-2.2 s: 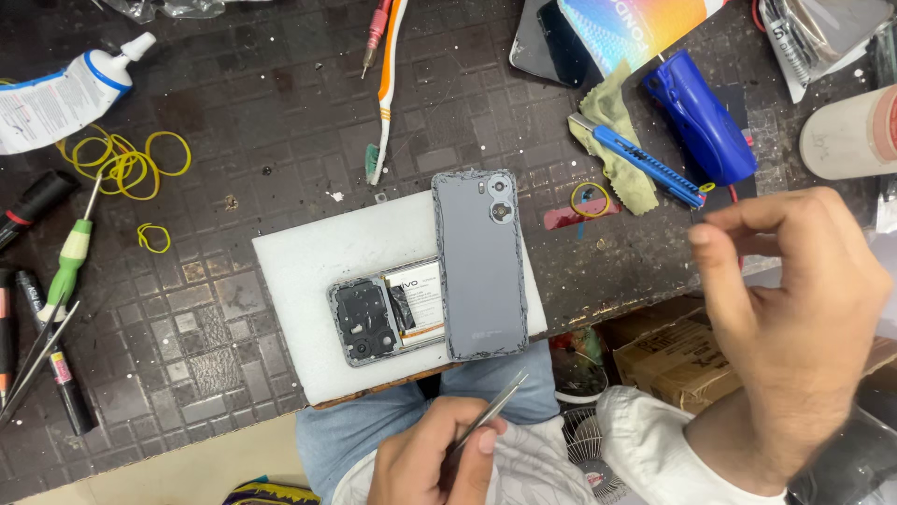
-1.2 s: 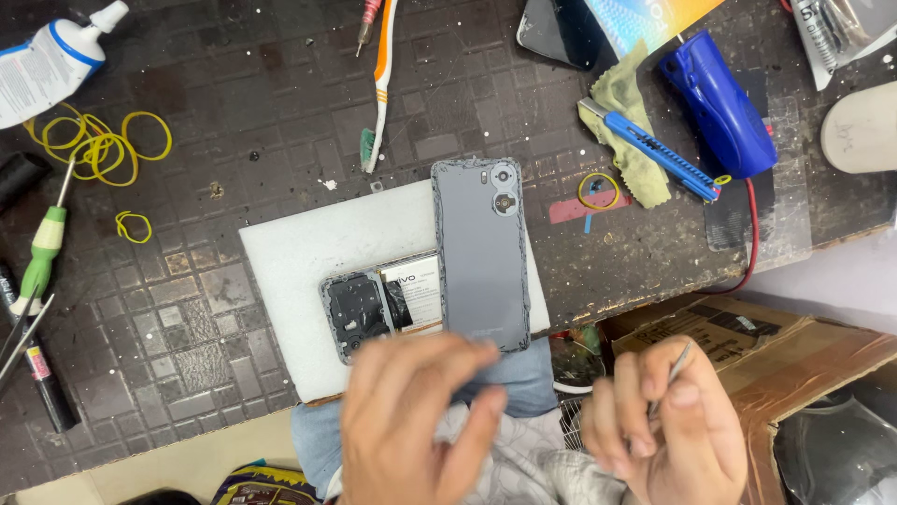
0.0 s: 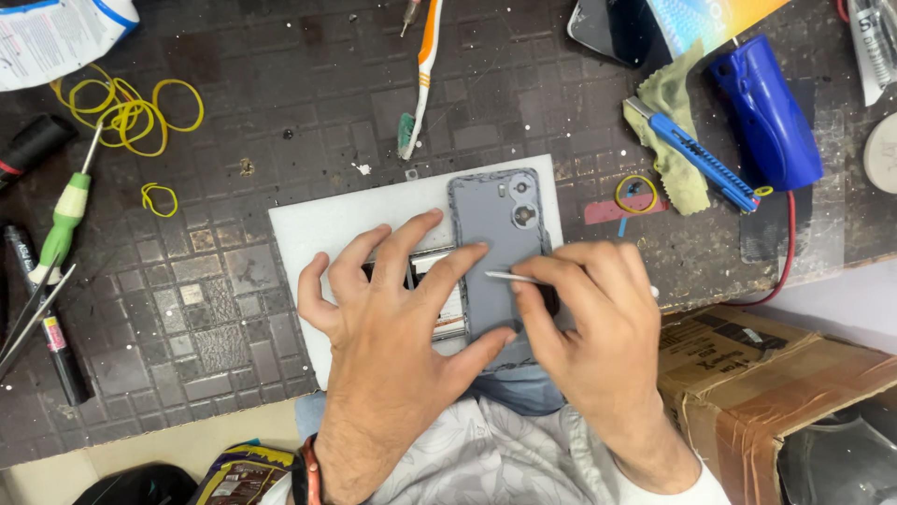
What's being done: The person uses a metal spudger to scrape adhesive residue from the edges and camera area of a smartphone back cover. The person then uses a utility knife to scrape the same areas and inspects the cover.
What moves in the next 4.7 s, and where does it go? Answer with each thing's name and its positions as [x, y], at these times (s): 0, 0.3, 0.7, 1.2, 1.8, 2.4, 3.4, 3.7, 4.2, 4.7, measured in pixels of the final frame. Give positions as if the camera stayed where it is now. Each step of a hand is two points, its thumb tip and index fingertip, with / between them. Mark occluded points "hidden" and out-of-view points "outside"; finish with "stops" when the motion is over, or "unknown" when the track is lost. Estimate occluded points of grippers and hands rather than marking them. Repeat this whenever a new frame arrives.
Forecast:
metal spudger (tweezer-like tool): [540, 281] [533, 306] [524, 312] [526, 312] [524, 310] [525, 315] [517, 305] [521, 311] [514, 309] [509, 307]
left hand: [506, 344]/[481, 258] [503, 331]/[474, 250] [510, 340]/[475, 250] [497, 338]/[476, 255] [497, 336]/[480, 254] [494, 340]/[478, 254] [493, 333]/[479, 253] [499, 332]/[480, 252] [489, 330]/[479, 253] [489, 334]/[478, 252]
right hand: [519, 287]/[523, 270] [511, 312]/[517, 294] [502, 314]/[510, 301] [503, 314]/[508, 306] [497, 314]/[506, 303] [502, 316]/[506, 299] [496, 311]/[499, 297] [502, 317]/[504, 298] [492, 315]/[495, 300] [485, 311]/[487, 288]

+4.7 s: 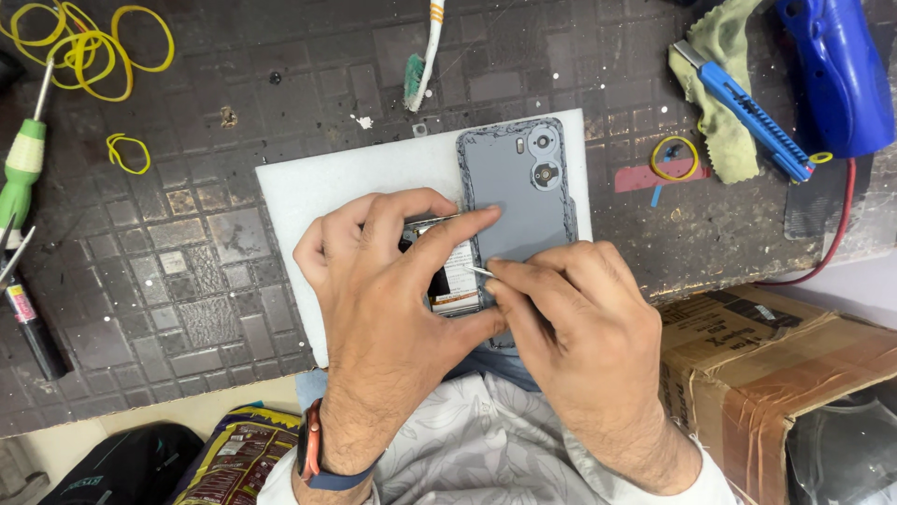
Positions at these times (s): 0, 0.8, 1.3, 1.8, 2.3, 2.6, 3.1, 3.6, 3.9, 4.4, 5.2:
metal spudger (tweezer-like tool): [527, 285] [541, 289] [537, 289] [531, 284] [539, 288] [537, 286] [535, 284] [538, 281] [540, 275] [547, 275] [549, 268]
left hand: [502, 313]/[494, 222] [520, 323]/[493, 216] [508, 320]/[494, 222] [508, 316]/[495, 220] [511, 319]/[493, 219] [510, 316]/[493, 218] [510, 318]/[493, 217] [517, 323]/[494, 216] [515, 327]/[495, 216] [522, 325]/[495, 216] [523, 326]/[495, 216]
right hand: [499, 288]/[503, 263] [522, 297]/[530, 275] [515, 291]/[523, 275] [507, 287]/[510, 268] [515, 283]/[523, 270] [509, 284]/[519, 271] [507, 284]/[517, 268] [518, 293]/[509, 268] [528, 301]/[503, 261] [545, 302]/[508, 254] [558, 292]/[530, 253]

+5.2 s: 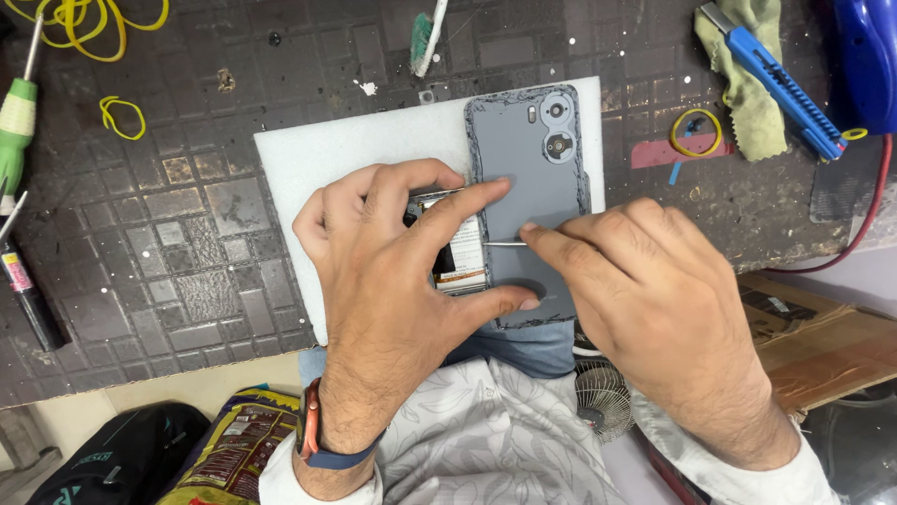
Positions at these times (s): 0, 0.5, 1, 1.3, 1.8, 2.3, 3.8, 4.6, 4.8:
metal spudger (tweezer-like tool): [558, 248] [560, 243] [564, 246] [566, 239] [567, 240] [570, 241] [575, 248] stops
right hand: [567, 274]/[538, 231] [561, 259]/[544, 225] [548, 268]/[548, 226] [570, 257]/[563, 228] [562, 252]/[562, 219] [570, 254]/[575, 222] [578, 261]/[596, 239] [573, 259]/[594, 240] [574, 255]/[594, 226]

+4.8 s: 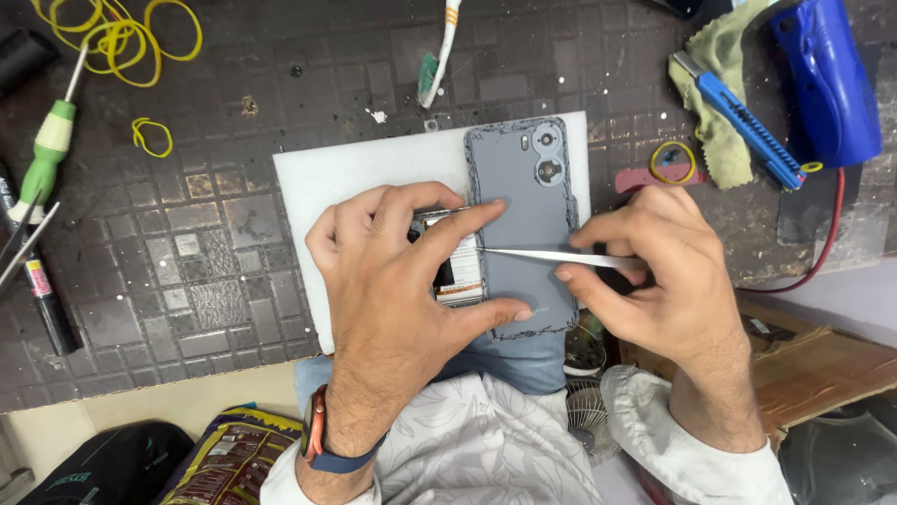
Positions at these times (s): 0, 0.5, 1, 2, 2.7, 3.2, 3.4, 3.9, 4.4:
metal spudger (tweezer-like tool): [572, 258] [570, 252] [571, 247] [566, 243] [569, 238] [564, 238] [561, 234] stops
right hand: [567, 267]/[585, 240] [559, 268]/[579, 236] [564, 262]/[590, 236] [548, 257]/[581, 232] [549, 252]/[589, 220] [552, 248]/[586, 223] [545, 246]/[575, 222] stops

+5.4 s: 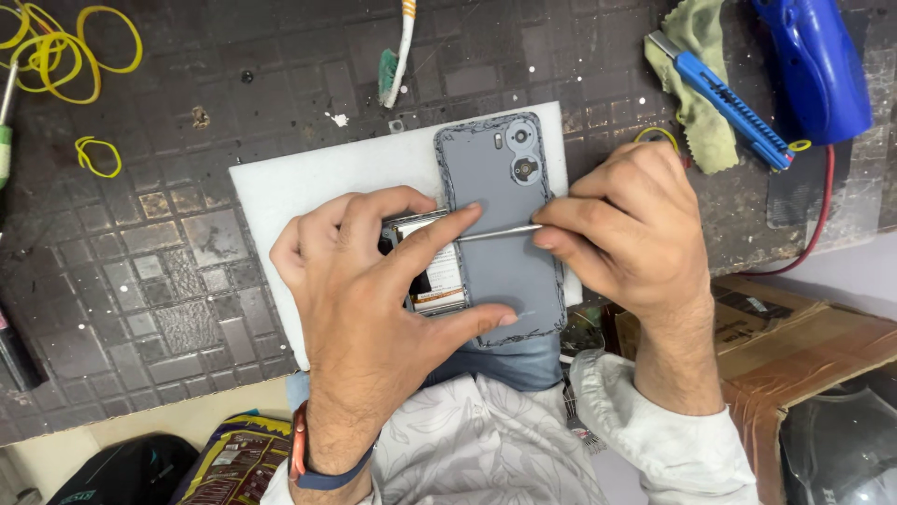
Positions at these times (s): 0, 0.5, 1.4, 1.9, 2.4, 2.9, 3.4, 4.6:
grey smartphone back cover: [500, 230] [500, 236] [496, 252] [495, 254] [497, 255] [496, 253] [503, 249] [491, 253]
metal spudger (tweezer-like tool): [542, 227] [546, 231] [548, 245] [550, 255] [551, 253] [546, 252] [553, 242] [547, 243]
left hand: [514, 325]/[474, 218] [512, 329]/[468, 222] [453, 219]/[434, 128] [449, 233]/[434, 145] [457, 233]/[438, 147] [455, 234]/[435, 146] [459, 230]/[435, 148] [455, 233]/[451, 149]
right hand: [532, 245]/[555, 214] [525, 239]/[548, 215] [530, 263]/[552, 239] [534, 263]/[572, 233] [532, 258]/[563, 230] [528, 264]/[573, 232] [546, 244]/[586, 223] [558, 245]/[576, 225]

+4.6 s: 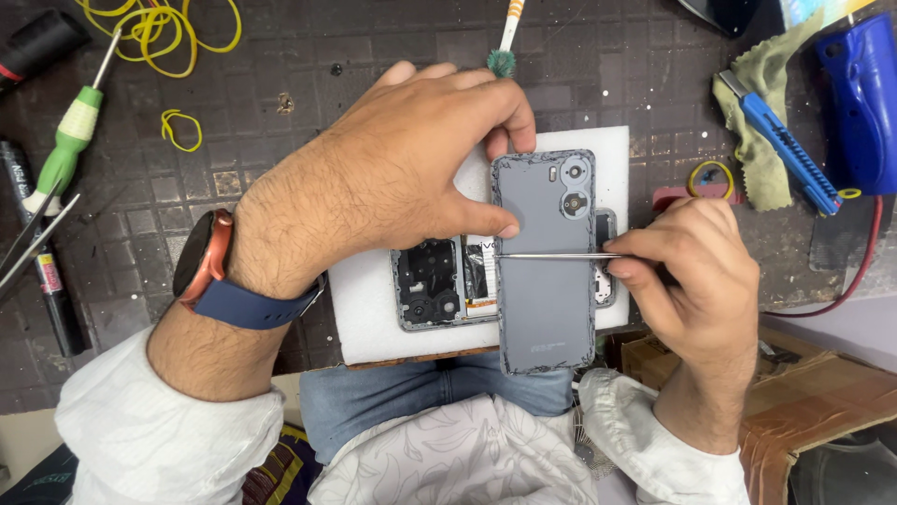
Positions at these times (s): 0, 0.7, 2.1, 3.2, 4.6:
right hand: [601, 259]/[623, 241] [605, 266]/[637, 251] [609, 261]/[640, 250] [594, 265]/[621, 241] [603, 259]/[627, 242]

